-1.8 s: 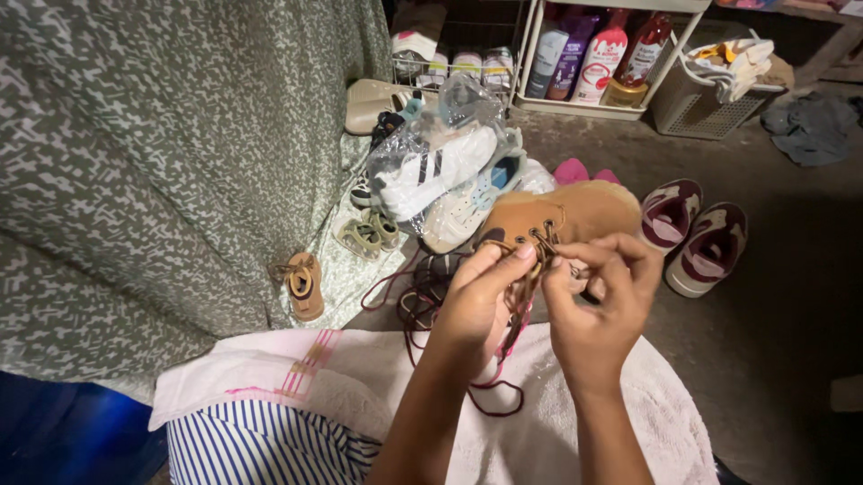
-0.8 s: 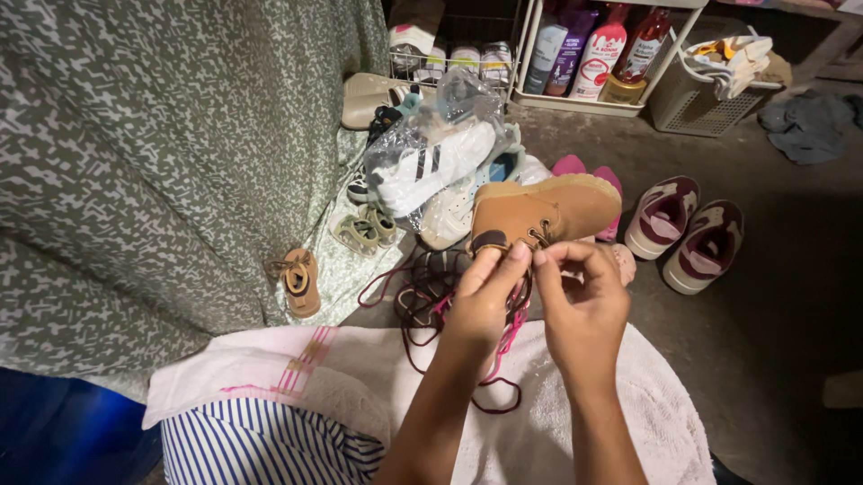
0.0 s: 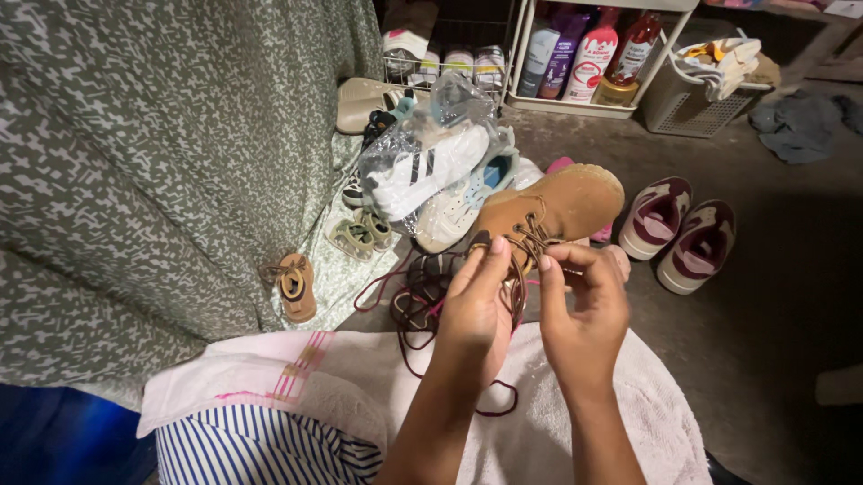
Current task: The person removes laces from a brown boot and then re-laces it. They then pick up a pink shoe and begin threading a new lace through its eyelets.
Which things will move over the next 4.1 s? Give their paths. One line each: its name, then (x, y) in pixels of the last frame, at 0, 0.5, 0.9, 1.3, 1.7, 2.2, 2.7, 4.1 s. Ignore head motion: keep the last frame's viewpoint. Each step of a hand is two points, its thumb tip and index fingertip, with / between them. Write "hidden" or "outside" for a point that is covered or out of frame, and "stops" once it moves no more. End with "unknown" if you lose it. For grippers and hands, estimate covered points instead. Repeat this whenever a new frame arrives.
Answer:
small brown boot: (546, 216) (548, 225) (560, 224) (546, 220) (537, 226) (549, 213) (547, 218) (599, 213)
brown boot lace: (534, 241) (542, 251) (545, 250) (539, 250) (539, 265) (540, 246) (525, 268) (571, 239)
left hand: (496, 246)/(518, 236) (516, 247)/(526, 254) (516, 245)/(531, 245) (504, 241)/(539, 241) (520, 254)/(540, 265) (504, 234)/(520, 248) (491, 249)/(515, 235) (536, 225)/(558, 227)
right hand: (545, 262)/(551, 255) (546, 265)/(556, 263) (548, 269)/(555, 267) (541, 266)/(551, 260) (538, 277)/(549, 265) (526, 273)/(549, 272) (524, 335)/(528, 343) (565, 288)/(553, 293)

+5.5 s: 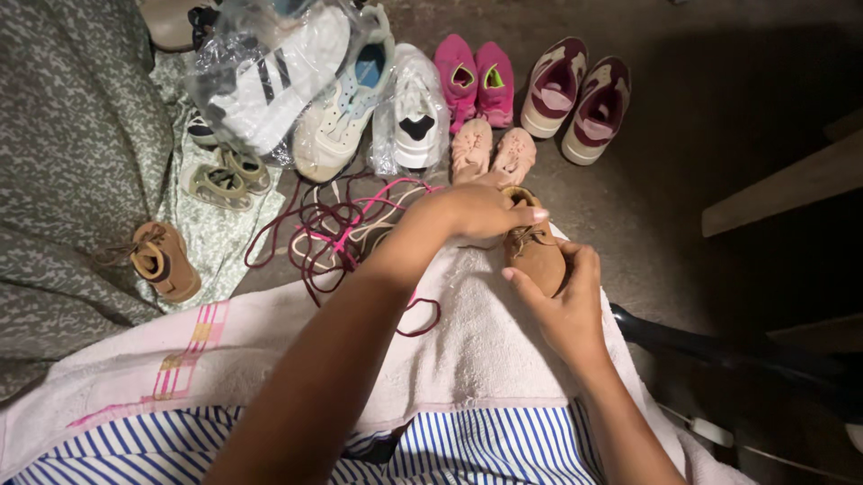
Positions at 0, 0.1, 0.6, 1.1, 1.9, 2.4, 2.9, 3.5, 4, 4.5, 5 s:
small brown boot: (533, 251) (532, 250) (535, 255) (536, 262) (537, 271) (537, 256) (537, 250) (538, 253) (530, 252) (532, 273) (539, 256)
brown boot lace: (529, 238) (527, 238) (537, 238) (538, 236) (560, 238) (565, 230) (562, 229) (564, 228) (553, 236) (569, 222) (601, 207)
left hand: (542, 217)/(512, 213) (550, 217)/(509, 218) (526, 218)/(530, 221) (531, 257)/(510, 225) (553, 232)/(548, 216) (548, 255)/(523, 209) (534, 256)/(513, 240) (546, 198)/(554, 185) (533, 207)/(536, 203) (557, 231)/(559, 212) (545, 221)/(558, 213)
right hand: (509, 275)/(559, 247) (510, 274)/(555, 250) (556, 255)/(562, 232) (549, 238)/(551, 208) (571, 219)/(565, 208) (593, 206)/(586, 201) (585, 233)/(578, 217) (575, 217)/(567, 203) (601, 196)/(584, 185) (605, 190)/(589, 184) (657, 186)/(640, 176)

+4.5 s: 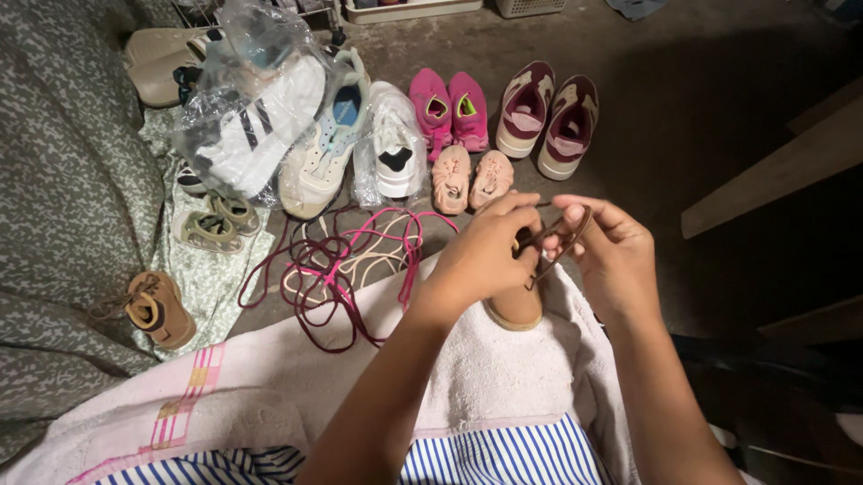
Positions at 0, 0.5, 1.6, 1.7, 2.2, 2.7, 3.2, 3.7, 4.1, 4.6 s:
small brown boot: (516, 294) (521, 277) (529, 307) (529, 307) (529, 307) (529, 307) (514, 269) (518, 269) (518, 252) (520, 260)
brown boot lace: (546, 242) (573, 226) (574, 242) (572, 239) (533, 250) (532, 245) (525, 244) (528, 252) (513, 251) (513, 251)
left hand: (536, 252)/(535, 233) (523, 243)/(534, 235) (544, 265)/(577, 240) (546, 265)/(557, 251) (435, 193)/(452, 217) (509, 253)/(516, 243) (432, 243)/(437, 236) (451, 266)/(457, 260) (541, 287)/(496, 200) (541, 284)/(494, 208)
right hand: (575, 209)/(561, 205) (621, 203)/(606, 195) (571, 216)/(564, 239) (575, 220)/(560, 234) (607, 227)/(596, 220) (598, 223)/(575, 213) (649, 216)/(624, 206) (633, 232)/(617, 224) (533, 226)/(526, 218) (528, 247)/(529, 232)

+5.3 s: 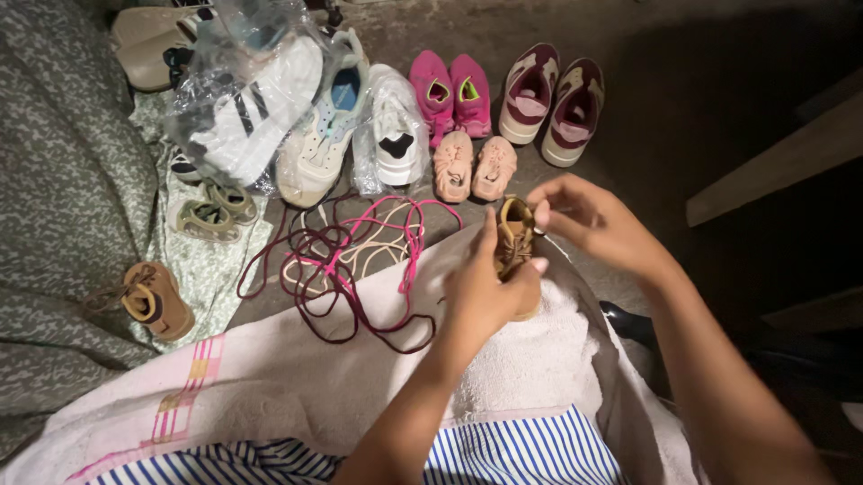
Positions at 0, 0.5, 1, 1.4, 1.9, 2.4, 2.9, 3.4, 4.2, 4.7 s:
small brown boot: (515, 247) (519, 264) (517, 272) stops
brown boot lace: (516, 247) (521, 244) (517, 249) (518, 249) (528, 242) (527, 230) (532, 223) (534, 231) (534, 240) (527, 235)
left hand: (540, 268)/(487, 208) (510, 260)/(496, 224) (485, 255)/(487, 248) (478, 256)/(482, 251) (507, 203)/(527, 217) (522, 217)/(530, 201) (522, 222)/(516, 190) (529, 232)/(536, 179) (538, 251)/(515, 237) (503, 240)/(495, 229)
right hand: (541, 222)/(533, 208) (534, 228)/(535, 212) (562, 239)/(556, 231) (568, 241)/(567, 235) (587, 209)/(574, 221) (554, 215)/(557, 206) (537, 232)/(534, 222) (544, 223)/(544, 217) (540, 238)/(528, 238) (569, 225)/(583, 206)

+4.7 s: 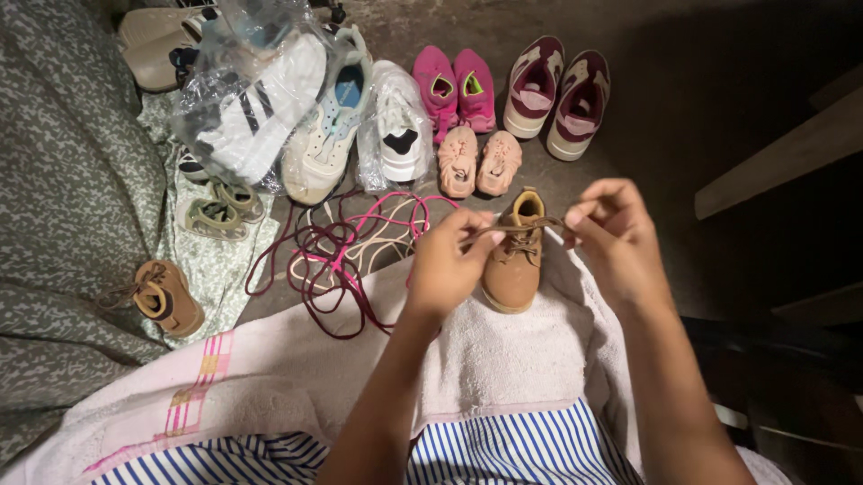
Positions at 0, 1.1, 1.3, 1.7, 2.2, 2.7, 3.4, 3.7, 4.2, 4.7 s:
left hand: (503, 234)/(495, 223) (528, 241)/(517, 214) (530, 232)/(521, 209) (529, 229)/(523, 214) (520, 230)/(522, 214) (520, 232)/(526, 217) (524, 231)/(524, 216) (528, 236)/(529, 212) (531, 212)/(532, 191) (527, 234)/(526, 214)
right hand: (569, 218)/(583, 198) (542, 218)/(538, 210) (537, 208)/(540, 206) (553, 201)/(556, 206) (539, 247)/(538, 244) (545, 224)/(549, 221) (561, 219)/(561, 221) (565, 224)/(561, 226) (535, 251)/(535, 250) (535, 218)/(540, 215)

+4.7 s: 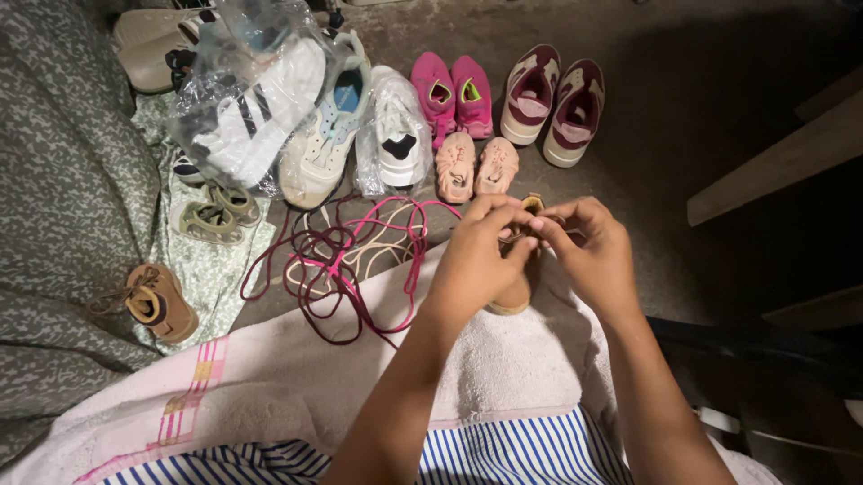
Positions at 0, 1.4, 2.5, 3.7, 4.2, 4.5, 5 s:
brown boot lace: (526, 230) (533, 228) (530, 245) (522, 238) (530, 246) (529, 243) (515, 245)
left hand: (528, 239)/(528, 219) (525, 241)/(524, 220) (517, 253)/(520, 238) (514, 246)/(510, 230) (520, 247)/(513, 232) (525, 256)/(522, 232) (501, 246)/(495, 241)
right hand: (536, 223)/(541, 220) (543, 231)/(548, 224) (521, 256)/(520, 215) (526, 218)/(526, 208) (527, 295)/(527, 286) (538, 249)/(547, 238) (544, 229)/(541, 237)

